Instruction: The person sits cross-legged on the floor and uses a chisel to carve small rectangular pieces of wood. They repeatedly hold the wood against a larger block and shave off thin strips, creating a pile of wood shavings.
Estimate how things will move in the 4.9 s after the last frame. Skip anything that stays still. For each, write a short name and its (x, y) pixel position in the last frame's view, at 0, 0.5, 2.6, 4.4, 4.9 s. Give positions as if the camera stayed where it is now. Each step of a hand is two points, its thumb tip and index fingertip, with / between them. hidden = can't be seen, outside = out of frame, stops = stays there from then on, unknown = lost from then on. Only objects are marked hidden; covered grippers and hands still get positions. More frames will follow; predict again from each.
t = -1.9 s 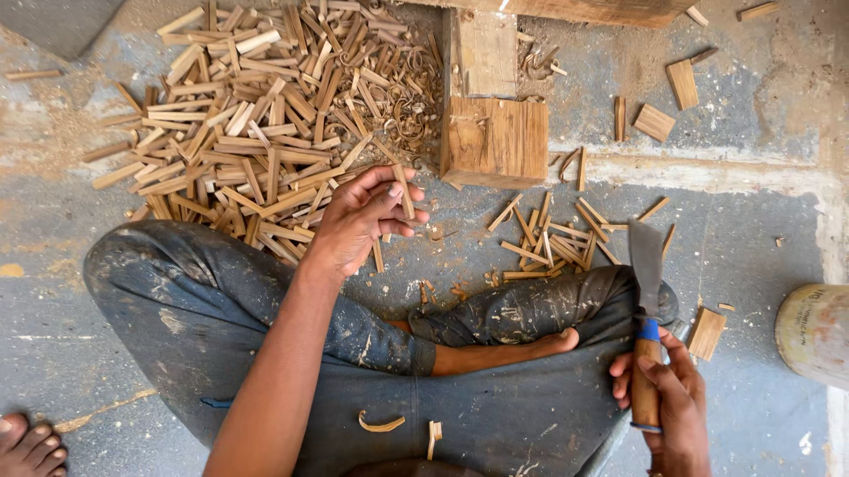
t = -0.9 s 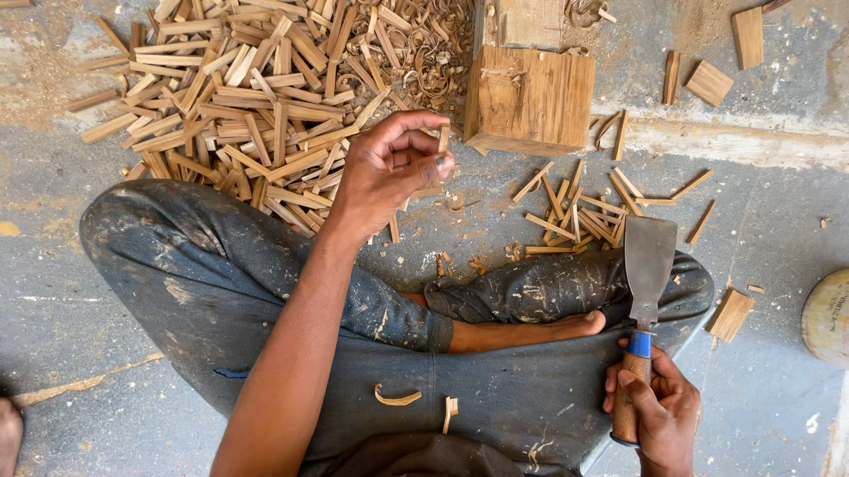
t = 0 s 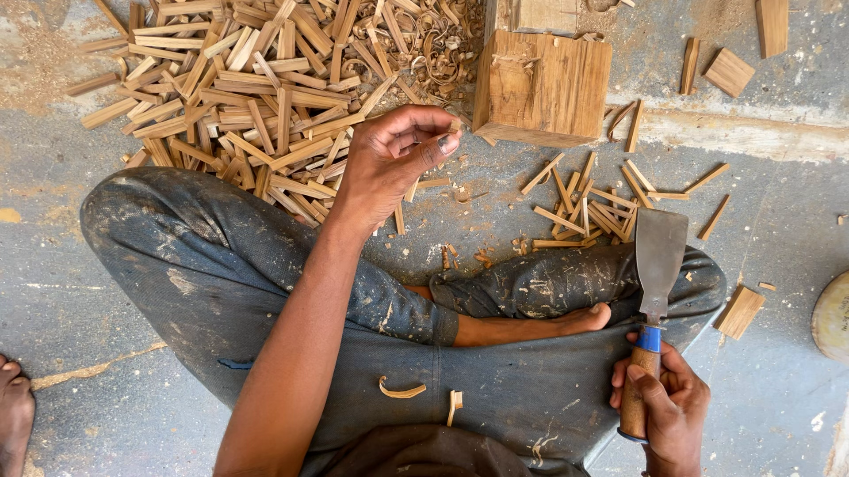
wide chisel with wooden handle and blue collar: (651, 326) (651, 327) hidden (596, 294) (609, 306)

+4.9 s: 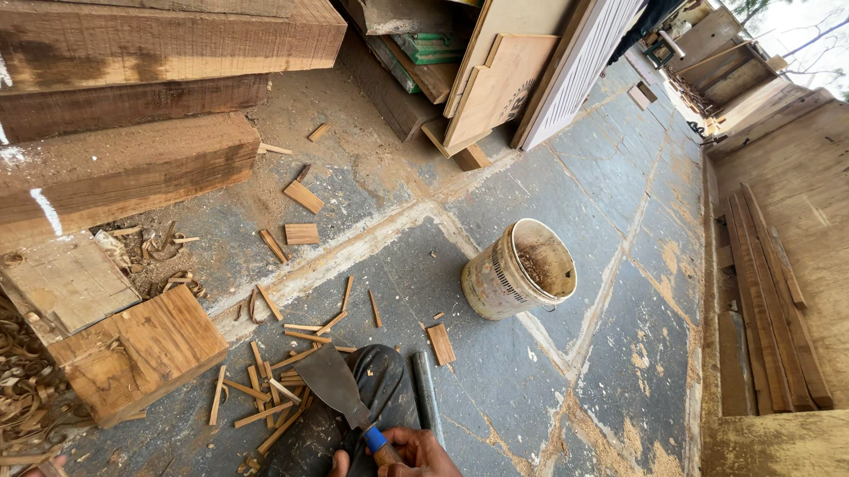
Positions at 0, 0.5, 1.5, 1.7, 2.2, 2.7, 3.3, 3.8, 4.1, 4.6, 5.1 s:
wide chisel with wooden handle and blue collar: (367, 427) (364, 435) (369, 420) (362, 425) outside outside outside outside outside outside outside
small thin wooden strip: hidden outside (62, 390) (49, 396) (49, 396) (85, 355) (58, 372) (66, 389) (68, 385) (70, 380) (76, 397)
right hand: (384, 467)/(375, 448) (389, 473)/(382, 449) (382, 459)/(369, 442) (369, 471)/(361, 448) outside outside outside outside outside outside outside

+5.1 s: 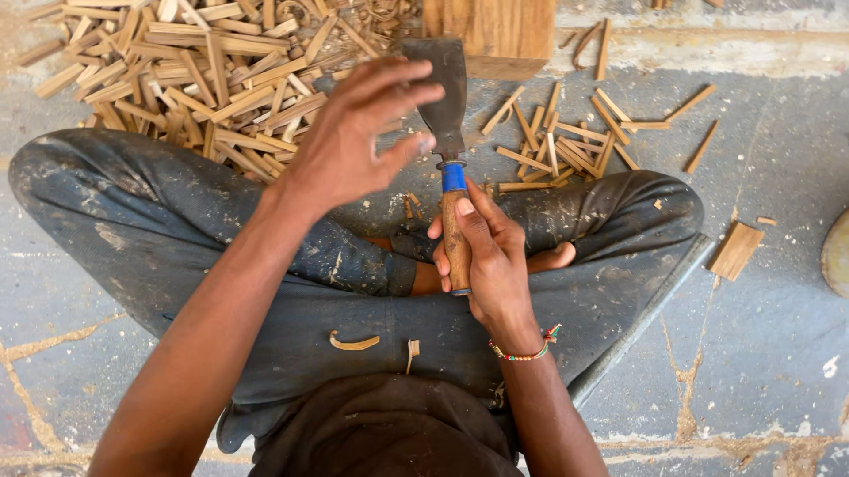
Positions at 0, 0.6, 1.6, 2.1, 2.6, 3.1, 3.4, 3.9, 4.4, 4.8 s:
wide chisel with wooden handle and blue collar: (451, 164) (446, 153) (452, 119) (448, 156) (443, 99) (515, 154) (526, 189) (508, 176) (458, 165) (453, 159)
small thin wooden strip: (447, 16) (447, 16) (447, 16) (447, 16) (447, 16) (447, 16) (440, 0) (440, 10) (453, 22) (453, 22)
left hand: (425, 139)/(437, 96) (428, 157)/(441, 123) (432, 118)/(452, 84) (425, 154)/(443, 123) (415, 107)/(441, 75) (441, 55)/(446, 38) (439, 13)/outside outside/(418, 7) (432, 159)/(450, 119) (430, 161)/(446, 122)
right hand: (464, 204)/(457, 171) (459, 191)/(451, 162) (465, 156)/(447, 145) (464, 182)/(450, 164) (458, 131)/(442, 144) (524, 191)/(499, 192) (537, 225)/(516, 201) (520, 210)/(501, 186) (477, 194)/(453, 179) (470, 187)/(449, 170)

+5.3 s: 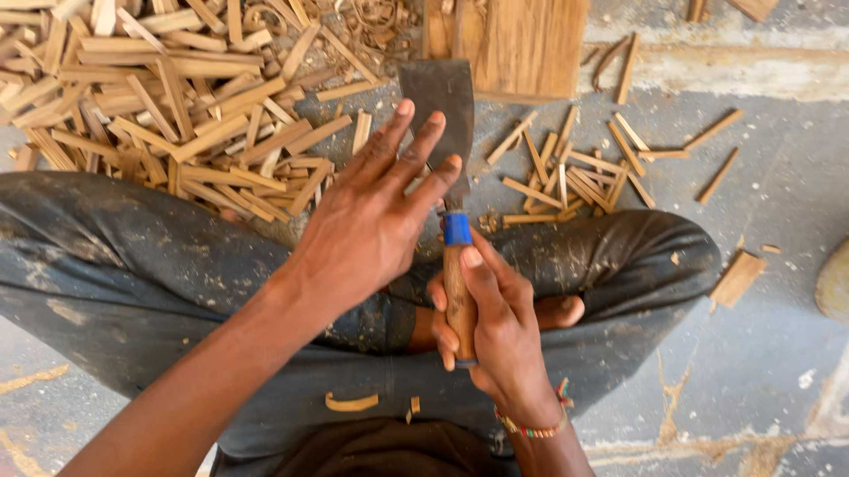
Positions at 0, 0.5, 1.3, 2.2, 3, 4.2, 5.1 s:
wide chisel with wooden handle and blue collar: (454, 215) (479, 197) (680, 338) (671, 321) (675, 330) (676, 322) (680, 319)
small thin wooden strip: (458, 29) (447, 49) (429, 81) (398, 136) (472, 203) hidden hidden
left hand: (414, 197)/(448, 163) (428, 153)/(460, 111) (428, 94)/(432, 79) (381, 145)/(389, 129) (462, 179)/(464, 173) (336, 138)/(334, 128) (367, 168)/(385, 156)
right hand: (473, 250)/(448, 218) (504, 238)/(476, 239) (676, 372)/(651, 345) (659, 352)/(657, 325) (664, 360)/(655, 333) (664, 348)/(659, 330) (666, 346)/(663, 328)

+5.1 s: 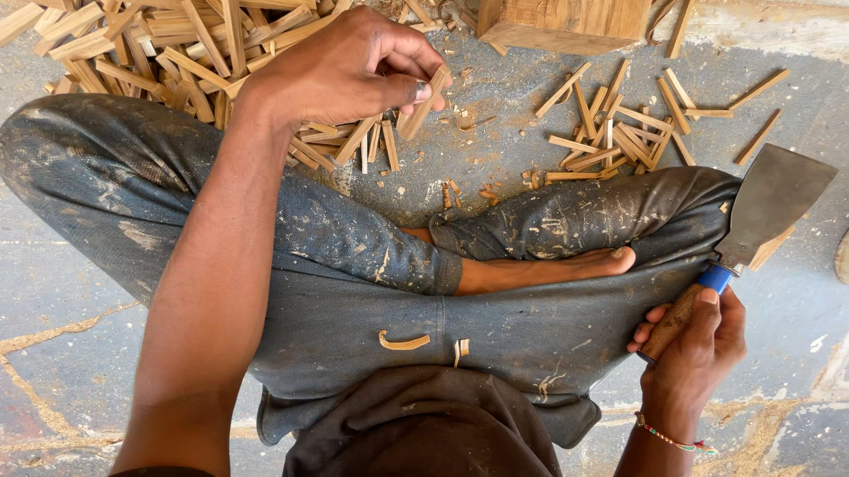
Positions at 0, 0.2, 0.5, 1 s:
small flat wooden strip: (424, 102) (421, 108) (401, 95) (358, 136)
left hand: (422, 89)/(440, 79) (422, 94)/(433, 87) (410, 84)/(404, 68) (367, 113)/(362, 100)
right hand: (709, 290)/(701, 276) (701, 282)/(694, 274) (691, 264)/(692, 275) (689, 256)/(697, 275)

